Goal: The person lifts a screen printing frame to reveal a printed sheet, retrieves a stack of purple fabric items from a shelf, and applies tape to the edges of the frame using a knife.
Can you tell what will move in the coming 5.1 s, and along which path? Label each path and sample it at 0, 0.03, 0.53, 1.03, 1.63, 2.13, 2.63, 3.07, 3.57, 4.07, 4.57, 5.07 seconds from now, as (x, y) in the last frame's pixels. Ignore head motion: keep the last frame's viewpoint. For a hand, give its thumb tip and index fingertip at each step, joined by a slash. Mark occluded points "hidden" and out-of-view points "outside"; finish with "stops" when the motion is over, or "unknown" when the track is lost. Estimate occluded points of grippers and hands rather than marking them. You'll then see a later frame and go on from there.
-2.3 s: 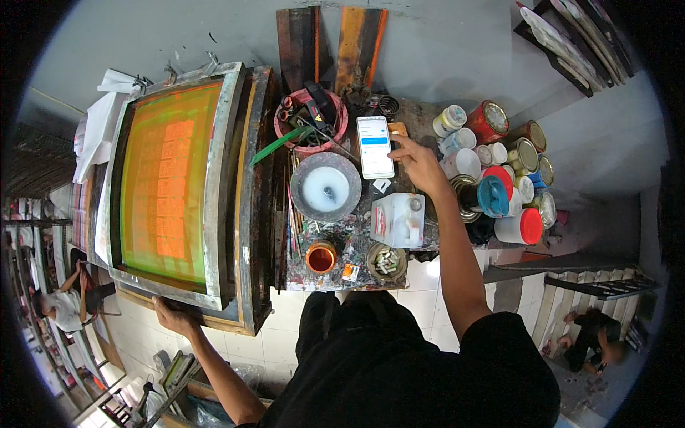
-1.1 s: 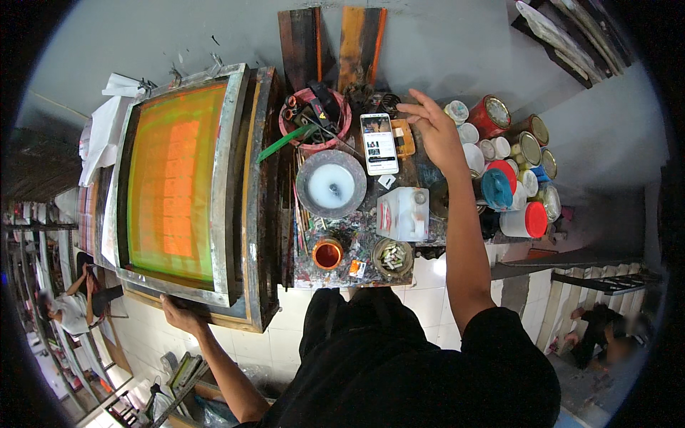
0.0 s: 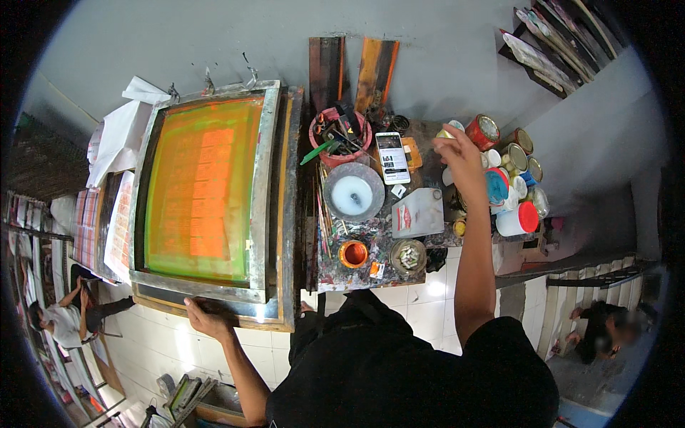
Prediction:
left hand: (183, 300)/(203, 306) (183, 299)/(202, 306) (186, 302)/(205, 309) (192, 305)/(210, 312) (195, 306)/(211, 309) (197, 308)/(212, 309) (197, 315)/(213, 310) (204, 322)/(212, 314) (223, 333)/(213, 329) stops
right hand: (439, 146)/(443, 128) (435, 144)/(440, 128) (388, 141)/(415, 131) (387, 141)/(423, 134) (387, 147)/(416, 135) (390, 148)/(420, 136) (390, 151)/(421, 139) (396, 155)/(425, 137) (394, 157)/(426, 138) (400, 157)/(425, 140) stops

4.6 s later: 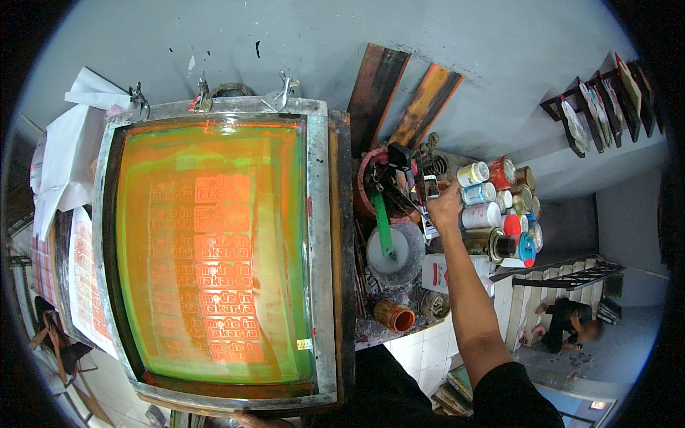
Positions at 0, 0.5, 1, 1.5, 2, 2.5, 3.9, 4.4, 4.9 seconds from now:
left hand: (252, 407)/(234, 400) (254, 407)/(235, 401) (254, 406)/(235, 400) (237, 412)/(245, 396) (237, 403)/(252, 402) (213, 391)/(165, 393) (146, 83)/(144, 84) (151, 67)/(149, 87) (148, 52)/(138, 82)
right hand: (422, 195)/(448, 182) (422, 193)/(448, 182) (421, 195)/(449, 180) (488, 164)/(507, 160) (548, 277)/(552, 258) (463, 338)/(463, 324) (335, 371)/(346, 346) (332, 368)/(342, 345) (343, 361)/(353, 339)

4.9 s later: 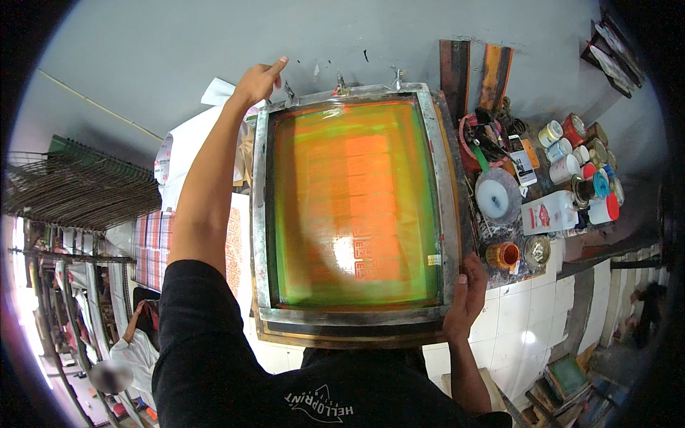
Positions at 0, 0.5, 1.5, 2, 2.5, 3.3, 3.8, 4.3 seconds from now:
left hand: (288, 62)/(277, 84) (318, 66)/(311, 57) (344, 59)/(327, 79) (351, 62)/(344, 73) (395, 72)/(394, 62) (402, 52)/(383, 68) (392, 28)/(392, 60) (424, 60)/(404, 59)
right hand: (463, 278)/(470, 260) (466, 277)/(470, 263) (463, 280)/(466, 268) (459, 279)/(463, 267) stops

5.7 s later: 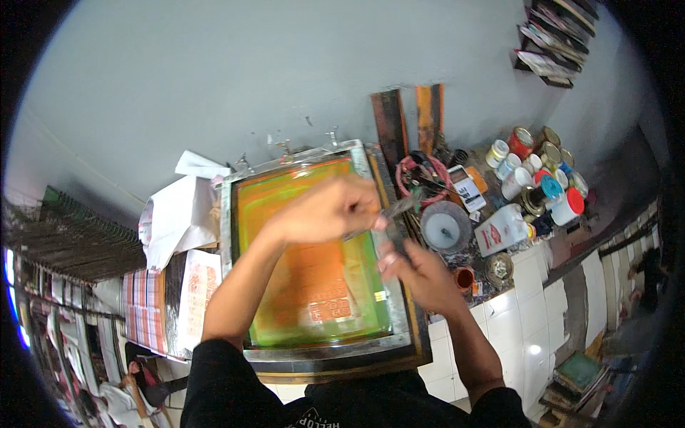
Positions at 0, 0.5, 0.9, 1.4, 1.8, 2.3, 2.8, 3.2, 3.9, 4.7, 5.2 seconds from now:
metal screen printing frame with green and orange mesh: (310, 262) (310, 262) (310, 262) (310, 262) (310, 262) (310, 262) (310, 262) (313, 258) (318, 259) (275, 172) (266, 124)
white sheet with orange print: hidden hidden hidden hidden hidden hidden hidden hidden hidden (256, 268) (279, 268)
dark flat knife: (395, 238) (316, 170) (265, 178) (384, 151) (342, 200) (473, 150) (447, 146) hidden hidden hidden hidden
strip of clear tape: (394, 211) (292, 165) (269, 165) (388, 139) (338, 165) (457, 161) hidden hidden hidden hidden hidden
left hand: (381, 229)/(363, 222) (208, 307)/(220, 308) (198, 335)/(210, 335) (212, 319)/(224, 319) (236, 307)/(248, 307) (253, 315)/(263, 315) (223, 332)/(230, 329) (230, 330)/(238, 329) (207, 343)/(205, 322) (139, 266)/(131, 246) (113, 194)/(121, 173)
right hand: (389, 262)/(386, 252) (314, 171)/(310, 183) (266, 178)/(265, 188) (372, 154)/(372, 157) (335, 213)/(337, 194) (467, 132)/(465, 145) (441, 154)/(447, 159) (426, 245)/(431, 254) (424, 286)/(418, 285) (337, 320)/(331, 319) (349, 326)/(346, 323)

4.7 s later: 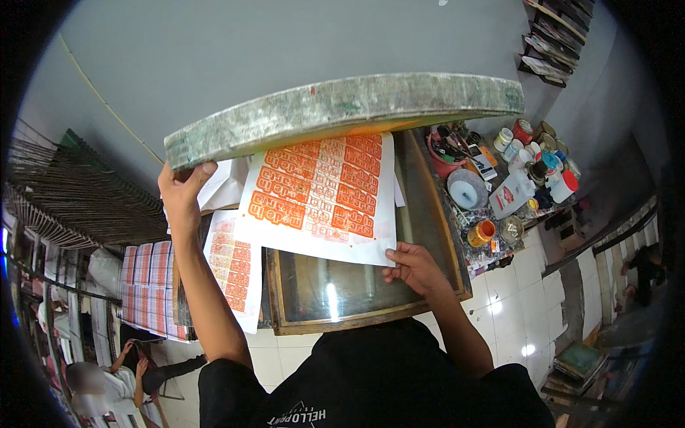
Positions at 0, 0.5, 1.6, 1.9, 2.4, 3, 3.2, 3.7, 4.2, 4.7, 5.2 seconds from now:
metal screen printing frame with green and orange mesh: (342, 116) (335, 78) (354, 77) (459, 180) (562, 406) outside outside outside stops
white sheet with orange print: (319, 195) (332, 206) (362, 243) stops
left hand: (212, 163)/(201, 148) (210, 85)/(210, 78) (234, 36)/(235, 20) unknown
right hand: (391, 249)/(383, 251) (394, 264)/(388, 265) (426, 327)/(437, 316) (459, 415)/(467, 405) unknown

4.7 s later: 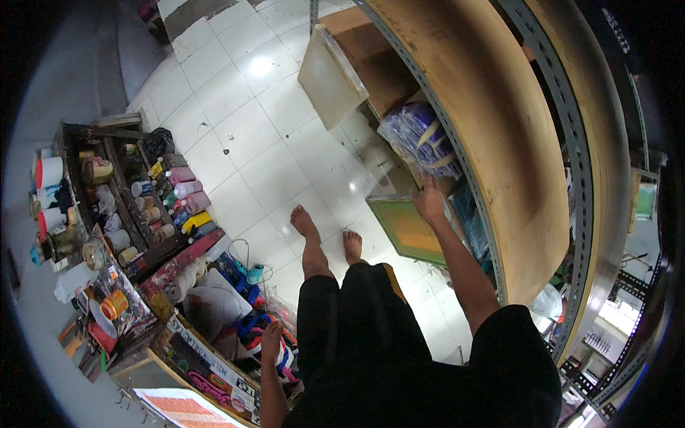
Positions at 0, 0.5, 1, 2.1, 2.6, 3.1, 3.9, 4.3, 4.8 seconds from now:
tan bag of plastic-wrapped purple fabric items: (422, 139) (426, 142) (396, 140) (311, 273) stops
left hand: (279, 326)/(277, 323) (261, 310)/(262, 308) (283, 273)/(282, 270) (300, 292)/(308, 290) (295, 289)/(300, 287) (295, 288)/(301, 288) (306, 265)/(288, 254) (304, 271)/(285, 259) (301, 275)/(291, 260)
right hand: (414, 192)/(428, 172) (439, 155)/(448, 143) (412, 157)/(414, 148) (326, 256)/(327, 254) (313, 248)/(305, 237) (311, 243)/(307, 240) (308, 246)/(304, 240) (309, 239)/(301, 238) (311, 247)/(308, 239)

